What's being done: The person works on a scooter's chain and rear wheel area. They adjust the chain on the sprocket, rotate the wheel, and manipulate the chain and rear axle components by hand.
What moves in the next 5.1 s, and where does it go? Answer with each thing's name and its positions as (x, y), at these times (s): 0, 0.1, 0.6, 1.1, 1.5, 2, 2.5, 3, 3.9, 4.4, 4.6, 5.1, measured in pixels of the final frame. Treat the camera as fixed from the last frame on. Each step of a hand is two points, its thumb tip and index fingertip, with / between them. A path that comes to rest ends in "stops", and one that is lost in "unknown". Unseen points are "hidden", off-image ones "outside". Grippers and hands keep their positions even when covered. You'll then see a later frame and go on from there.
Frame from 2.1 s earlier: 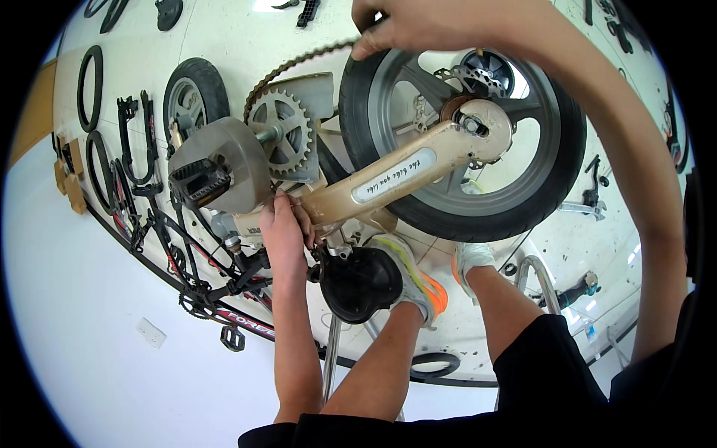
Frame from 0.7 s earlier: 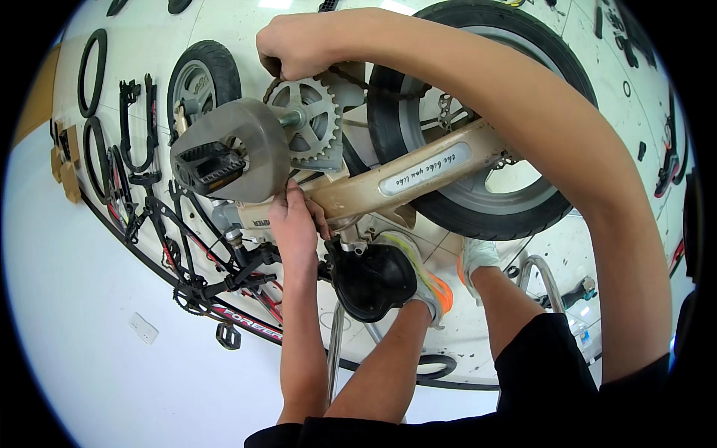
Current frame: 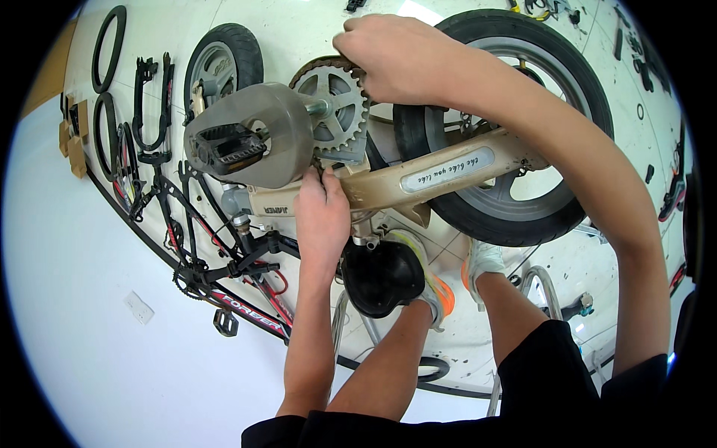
rusty bicycle chain: (319, 62) (320, 59) (339, 58) (347, 63) (329, 71) (340, 72) (334, 72) (341, 75) (343, 66) stops
small beige bicycle: (375, 188) (376, 187) (377, 188) (396, 183) (386, 183) (398, 185) stops
left hand: (326, 171)/(329, 183) (326, 170)/(330, 182) (325, 172)/(326, 176) (311, 175)/(305, 187) (313, 168)/(310, 185) (322, 170)/(329, 188) (313, 181)/(288, 165) (320, 192)/(298, 167) (321, 189)/(300, 168) (327, 178)/(300, 161) (330, 184)/(299, 160) (334, 171)/(307, 157)
right hand: (377, 64)/(369, 56) (387, 63)/(379, 55) (404, 75)/(411, 66) (536, 180)/(535, 162) (503, 176)/(496, 164) (509, 174)/(499, 155) (509, 171)/(508, 153) (505, 173)/(506, 152) (516, 175)/(508, 167) (511, 174)/(509, 160) (504, 177)/(510, 158) (501, 172)/(507, 158)

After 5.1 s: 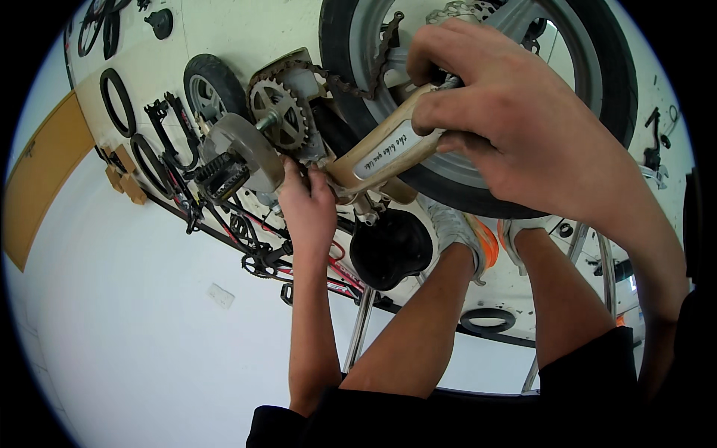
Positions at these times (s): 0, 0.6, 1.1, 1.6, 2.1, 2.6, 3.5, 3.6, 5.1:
rusty bicycle chain: (289, 64) (291, 66) (291, 65) (278, 59) (270, 62) (270, 59) (262, 68) (265, 64) (300, 61)
small beige bicycle: (350, 171) (345, 176) (343, 179) (352, 168) (362, 162) (354, 160) (308, 184) (309, 182) (372, 102)
black pedal and crank with translucent chain guard: (237, 158) (237, 158) (237, 158) (237, 158) (237, 158) (237, 158) (227, 153) (226, 155) (231, 145)
left hand: (314, 164)/(293, 154) (312, 181)/(289, 166) (323, 149)/(297, 161) (318, 143)/(307, 155) (328, 138)/(320, 152) (320, 135)/(316, 149) (345, 141)/(323, 133) (352, 141)/(329, 131) (347, 176)/(331, 161)
right hand: (455, 134)/(445, 120) (466, 138)/(452, 118) (467, 138)/(441, 122) (286, 45)/(292, 29) (288, 44)/(293, 37) (281, 43)/(284, 39) (232, 167)/(228, 159) (233, 167)/(228, 162) (247, 205)/(228, 178)

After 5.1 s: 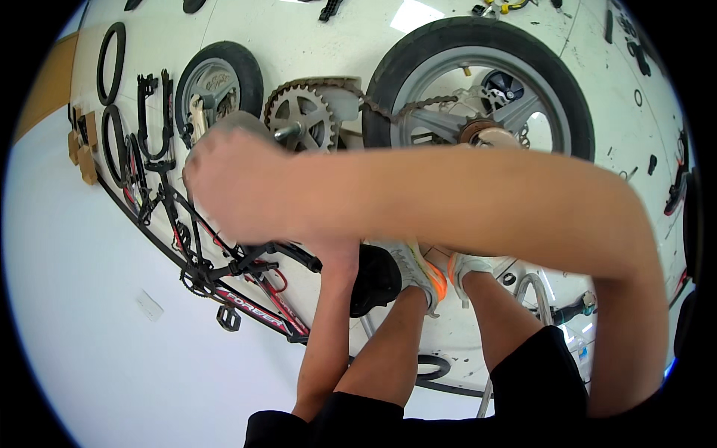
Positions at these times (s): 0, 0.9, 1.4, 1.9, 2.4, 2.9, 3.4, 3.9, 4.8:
rusty bicycle chain: (325, 82) (296, 85) (298, 83) (320, 94) (327, 96) (310, 88) (296, 97) (297, 92) (309, 87)
small beige bicycle: (381, 134) (362, 201) stops
left hand: (334, 197)/(320, 181) (338, 193)/(302, 186) (337, 191)/(311, 196) (340, 190)/(303, 186) (298, 177)/(289, 170) (295, 171)/(285, 157) (276, 163)/(270, 151) (272, 165)/(272, 158) (269, 169)/(261, 165)
right hand: (236, 197)/(225, 165) (359, 99)/(350, 92) (359, 92)/(353, 84) (401, 138)/(395, 129) (369, 143)/(376, 127) (359, 149)/(357, 144) (362, 155)/(360, 150) (341, 140)/(339, 134) (354, 166)/(351, 155)

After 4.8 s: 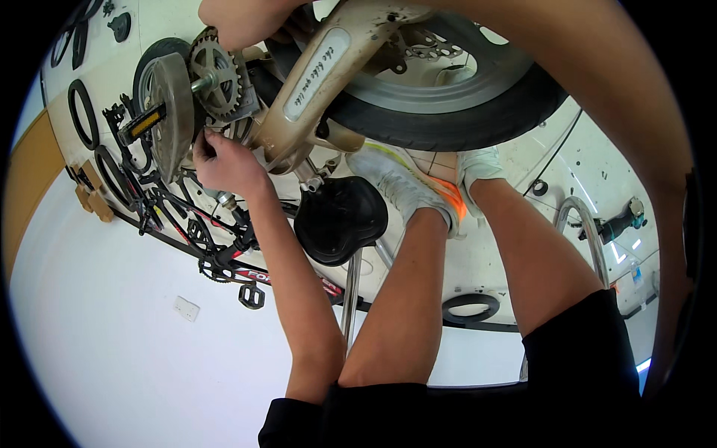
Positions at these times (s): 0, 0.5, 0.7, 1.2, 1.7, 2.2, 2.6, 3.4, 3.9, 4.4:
rusty bicycle chain: (199, 38) (199, 40) (199, 43) (209, 112) (200, 113) (200, 101) (202, 111) (206, 124) (215, 122) (222, 128)
left hand: (207, 131)/(205, 131) (218, 129)/(211, 128) (211, 131)/(205, 133) (198, 111)/(198, 108) (194, 106)/(191, 106) (194, 107)/(187, 108) (201, 123)/(195, 119) (212, 125)/(203, 116) (221, 126)/(209, 119) (223, 137)/(209, 120)
right hand: (253, 84)/(257, 76) (239, 58)/(243, 52) (239, 65)/(243, 58) (256, 50)/(259, 43) (254, 42)/(256, 35) (244, 42)/(246, 34) (235, 49)/(237, 41) (260, 65)/(260, 52) (255, 74)/(254, 59) (248, 77)/(248, 61)

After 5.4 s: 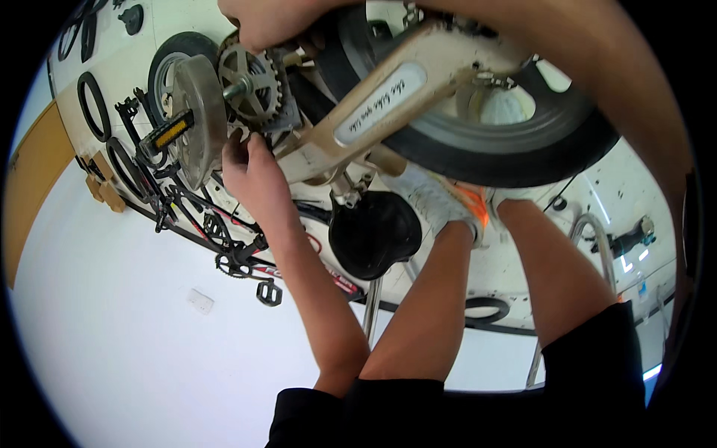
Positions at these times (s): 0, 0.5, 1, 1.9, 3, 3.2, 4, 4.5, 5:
rusty bicycle chain: (232, 43) (250, 130) (248, 123) (257, 144) (266, 133) (268, 123) (278, 120) (280, 119) (274, 117)
left hand: (257, 131)/(250, 125) (280, 153)/(272, 151) (301, 140)/(289, 144) (302, 173)/(291, 147) (278, 153)/(253, 130) (284, 154)/(259, 128) (290, 152)/(263, 119) (299, 160)/(268, 121) (297, 149)/(262, 118)
right hand: (250, 43)/(267, 37) (290, 50)/(293, 40) (300, 47)/(286, 33) (312, 183)/(311, 160) (331, 98)/(350, 75) (336, 84)/(360, 68) (338, 106)/(325, 99) (314, 129)/(312, 117) (308, 108)/(309, 98)

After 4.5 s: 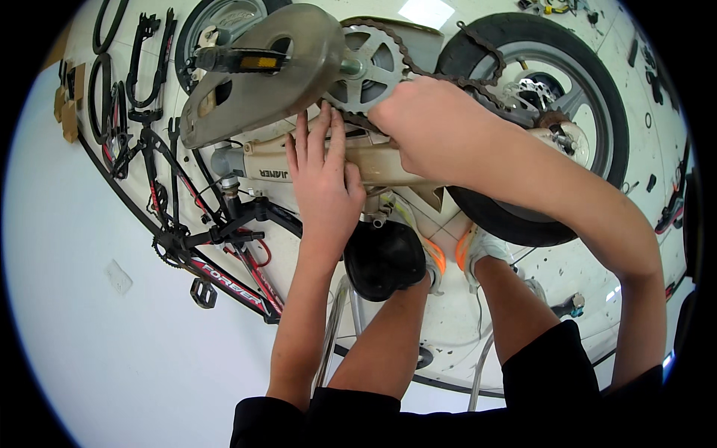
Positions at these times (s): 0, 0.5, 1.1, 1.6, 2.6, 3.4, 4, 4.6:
rusty bicycle chain: (356, 119) (356, 114) (374, 117) (374, 122) (360, 118) (385, 129) (373, 130) (388, 130)
left hand: (339, 166)/(337, 113) (351, 154)/(340, 107) (350, 165)/(351, 114) (359, 175)/(344, 116) (483, 145)/(483, 118) (526, 238)/(548, 214) (529, 237)/(534, 222) (542, 223)/(548, 208)
right hand: (398, 145)/(397, 134) (403, 125)/(407, 116) (420, 134)/(418, 132) (437, 144)/(426, 132) (530, 132)/(528, 115) (617, 112)/(615, 106) (524, 60)/(485, 47) (588, 112)/(583, 90)

